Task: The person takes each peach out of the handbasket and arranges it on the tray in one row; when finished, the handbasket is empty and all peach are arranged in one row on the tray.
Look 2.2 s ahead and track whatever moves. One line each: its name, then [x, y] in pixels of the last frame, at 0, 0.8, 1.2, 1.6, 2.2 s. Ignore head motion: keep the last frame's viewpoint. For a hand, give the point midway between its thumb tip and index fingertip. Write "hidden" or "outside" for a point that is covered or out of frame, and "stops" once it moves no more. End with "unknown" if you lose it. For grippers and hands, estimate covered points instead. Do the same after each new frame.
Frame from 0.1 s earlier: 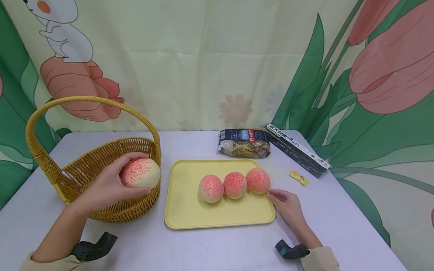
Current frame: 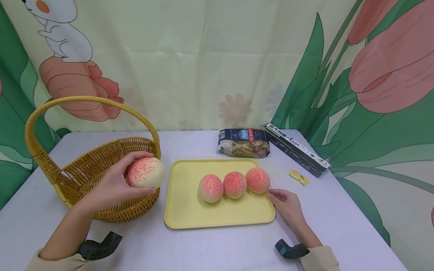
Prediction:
pink and cream peach: [146, 173] [179, 183] [185, 188] stops
left hand: [154, 173] [187, 183] [191, 189] stops

